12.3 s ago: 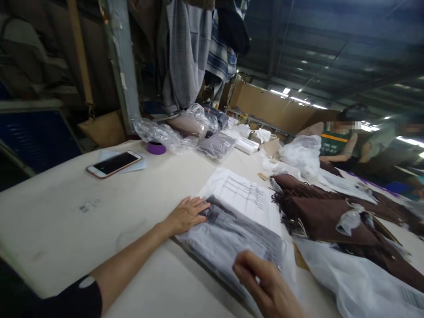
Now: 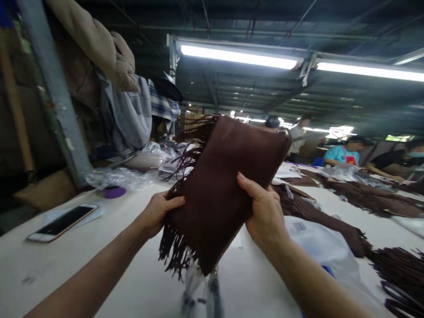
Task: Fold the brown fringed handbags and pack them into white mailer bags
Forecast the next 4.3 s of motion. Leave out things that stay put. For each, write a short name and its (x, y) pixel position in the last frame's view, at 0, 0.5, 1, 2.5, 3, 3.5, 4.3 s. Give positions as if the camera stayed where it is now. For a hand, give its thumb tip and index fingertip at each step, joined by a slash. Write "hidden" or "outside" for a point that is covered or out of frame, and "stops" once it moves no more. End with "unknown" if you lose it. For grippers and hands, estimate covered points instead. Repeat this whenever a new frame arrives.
brown fringed handbag: (224, 190) (193, 290) (190, 279) (182, 286) (186, 273) (181, 287) (187, 286)
left hand: (187, 198)/(188, 193) outside/(173, 270) (142, 283)/(165, 267) (133, 309)/(147, 290) (180, 295)/(203, 274) (190, 317)/(206, 295) (166, 288)/(181, 276)
right hand: (239, 177)/(242, 168) (212, 300)/(211, 301) (228, 310)/(210, 278) outside/(210, 309) (205, 310)/(210, 289) (225, 272)/(228, 255) (200, 282)/(198, 274)

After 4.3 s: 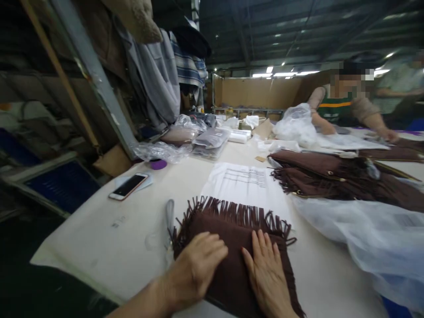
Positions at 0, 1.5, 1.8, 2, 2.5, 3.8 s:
brown fringed handbag: (233, 258) (222, 243) (236, 246) (236, 247) (238, 254) (235, 256)
brown cardboard tag: hidden (177, 215) (210, 237) (212, 243) (218, 260) (143, 250)
left hand: (214, 259)/(227, 250) (192, 230)/(202, 230) (204, 255)/(209, 222) (217, 278)/(212, 227) (215, 268)/(227, 247) (148, 258)/(155, 254)

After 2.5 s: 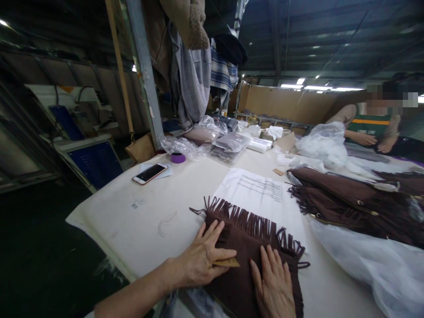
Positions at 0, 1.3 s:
brown cardboard tag: (227, 262) (159, 233)
left hand: (223, 270)/(237, 253) (162, 242)/(168, 240)

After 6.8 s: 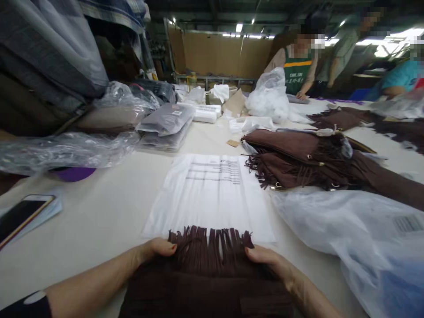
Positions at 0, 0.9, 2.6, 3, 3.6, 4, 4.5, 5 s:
brown fringed handbag: (209, 283) outside outside outside outside outside hidden hidden
left hand: (176, 222)/(185, 228) outside unknown
right hand: (246, 255)/(224, 257) outside unknown

